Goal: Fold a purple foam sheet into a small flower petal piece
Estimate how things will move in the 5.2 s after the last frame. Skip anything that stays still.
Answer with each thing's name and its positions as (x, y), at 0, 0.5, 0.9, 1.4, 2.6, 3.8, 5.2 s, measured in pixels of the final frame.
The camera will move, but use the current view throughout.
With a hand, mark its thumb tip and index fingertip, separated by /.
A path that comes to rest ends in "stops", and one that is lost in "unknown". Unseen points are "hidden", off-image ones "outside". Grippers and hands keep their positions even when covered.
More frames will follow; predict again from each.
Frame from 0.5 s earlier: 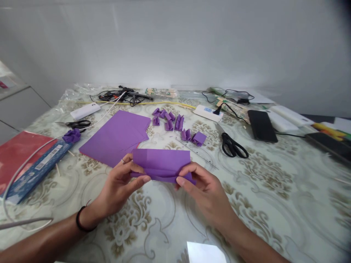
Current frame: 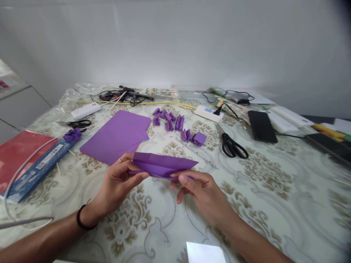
folded purple sheet strip: (163, 166) (162, 167) (162, 170) (161, 169) (163, 184) (167, 184) (166, 185)
left hand: (147, 173)/(142, 178) (149, 176)/(145, 184) (146, 173)/(140, 185) (147, 174)/(134, 161) (158, 188)/(162, 186) (161, 195)/(170, 183) (160, 191)/(169, 181)
right hand: (177, 176)/(170, 179) (176, 176)/(175, 193) (175, 175)/(180, 196) (177, 175)/(186, 190) (162, 190)/(165, 198) (165, 183)/(169, 191) (172, 177)/(169, 182)

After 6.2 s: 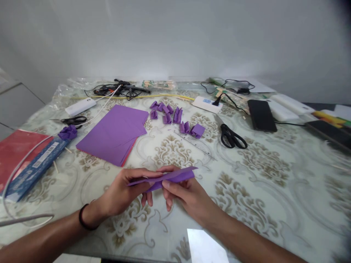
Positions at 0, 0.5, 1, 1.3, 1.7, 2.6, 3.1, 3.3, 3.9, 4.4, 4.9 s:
folded purple sheet strip: (163, 179) (162, 178) (162, 176) (163, 176) (164, 176) (164, 175) (163, 174) (161, 174) (164, 170) (160, 177) (158, 184)
left hand: (157, 183)/(164, 177) (155, 186)/(163, 176) (157, 187)/(160, 174) (156, 185)/(160, 175) (155, 186)/(162, 174) (157, 187)/(167, 173) (153, 181)/(164, 173) (151, 180)/(162, 170) (153, 178)/(159, 173) (156, 183)/(152, 192) (161, 187)/(157, 200)
right hand: (162, 180)/(156, 172) (161, 182)/(156, 173) (162, 177)/(162, 188) (163, 177)/(163, 188) (163, 177)/(162, 178) (164, 174)/(161, 180) (171, 167)/(161, 171) (175, 164)/(167, 173) (178, 162)/(175, 173) (166, 174)/(165, 180) (167, 173)/(173, 193)

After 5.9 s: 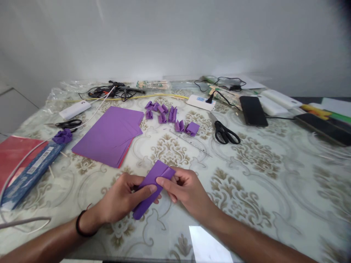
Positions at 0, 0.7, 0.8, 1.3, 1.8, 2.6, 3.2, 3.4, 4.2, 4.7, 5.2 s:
folded purple sheet strip: (152, 186) (155, 184) (156, 185) (158, 168) (143, 174) (147, 178) (157, 186) (158, 183) (153, 191) (153, 197) (151, 199)
left hand: (157, 186)/(156, 202) (157, 187)/(155, 200) (156, 187)/(153, 201) (148, 175)/(149, 178) (139, 177)/(136, 170) (142, 173)/(133, 178) (154, 186)/(147, 186) (152, 182)/(147, 172) (155, 194)/(146, 201) (150, 186)/(141, 197) (152, 200)/(155, 201)
right hand: (155, 178)/(173, 193) (160, 180)/(171, 202) (159, 180)/(170, 203) (173, 164)/(172, 182) (157, 178)/(152, 172) (151, 185)/(152, 198) (154, 191)/(163, 202) (153, 187)/(156, 197) (148, 192)/(162, 211) (147, 204)/(158, 218) (147, 197)/(155, 214)

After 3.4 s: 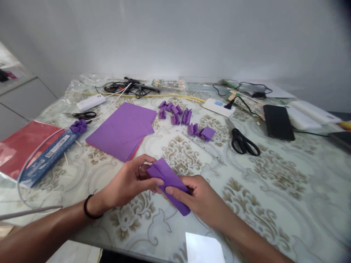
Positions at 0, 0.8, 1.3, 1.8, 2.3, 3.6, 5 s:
folded purple sheet strip: (169, 184) (165, 191) (164, 197) (163, 199) (167, 192) (163, 179) (164, 181)
left hand: (165, 182)/(159, 171) (167, 194)/(157, 200) (164, 186)/(152, 195) (166, 200)/(169, 202) (169, 196)/(165, 194) (162, 181)/(160, 180) (164, 186)/(166, 187)
right hand: (164, 187)/(165, 197) (160, 192)/(171, 213) (157, 202)/(167, 219) (158, 196)/(164, 214) (165, 193)/(168, 204) (166, 187)/(164, 191) (165, 189)/(163, 190)

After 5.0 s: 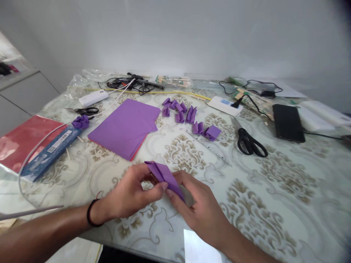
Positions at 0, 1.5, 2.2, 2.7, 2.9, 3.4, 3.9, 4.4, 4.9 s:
folded purple sheet strip: (167, 180) (169, 186) (170, 183) (173, 178) (175, 178) (177, 180) (169, 185) (169, 181) (168, 180)
left hand: (168, 185)/(169, 187) (171, 186)/(164, 195) (171, 189)/(170, 193) (170, 185)/(163, 199) (167, 180)/(163, 192) (167, 196)/(171, 171) (155, 191)/(170, 177) (163, 183)/(170, 171) (162, 183)/(167, 171)
right hand: (168, 188)/(166, 189) (165, 191)/(162, 200) (168, 186)/(160, 195) (175, 180)/(175, 192) (176, 182)/(176, 190) (167, 188)/(164, 187) (175, 189)/(169, 175) (176, 182)/(172, 171) (177, 181)/(173, 170)

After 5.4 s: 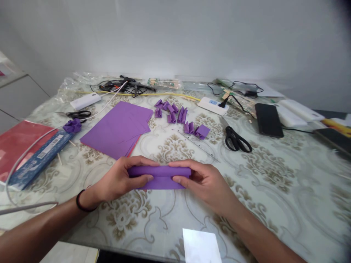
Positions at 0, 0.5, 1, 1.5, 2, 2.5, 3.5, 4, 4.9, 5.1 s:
left hand: (151, 177)/(158, 167) (151, 175)/(158, 169) (149, 175)/(158, 176) (151, 178)/(159, 166) (151, 176)/(159, 166) (151, 177)/(158, 170) (156, 183)/(158, 174) (154, 181)/(158, 173) stops
right hand: (172, 176)/(166, 166) (174, 173)/(167, 163) (173, 174)/(172, 172) (173, 174)/(169, 162) (170, 181)/(166, 164) (165, 183)/(161, 171) (164, 181)/(160, 172) (164, 180)/(161, 172) (165, 177)/(162, 170) (164, 176)/(164, 178)

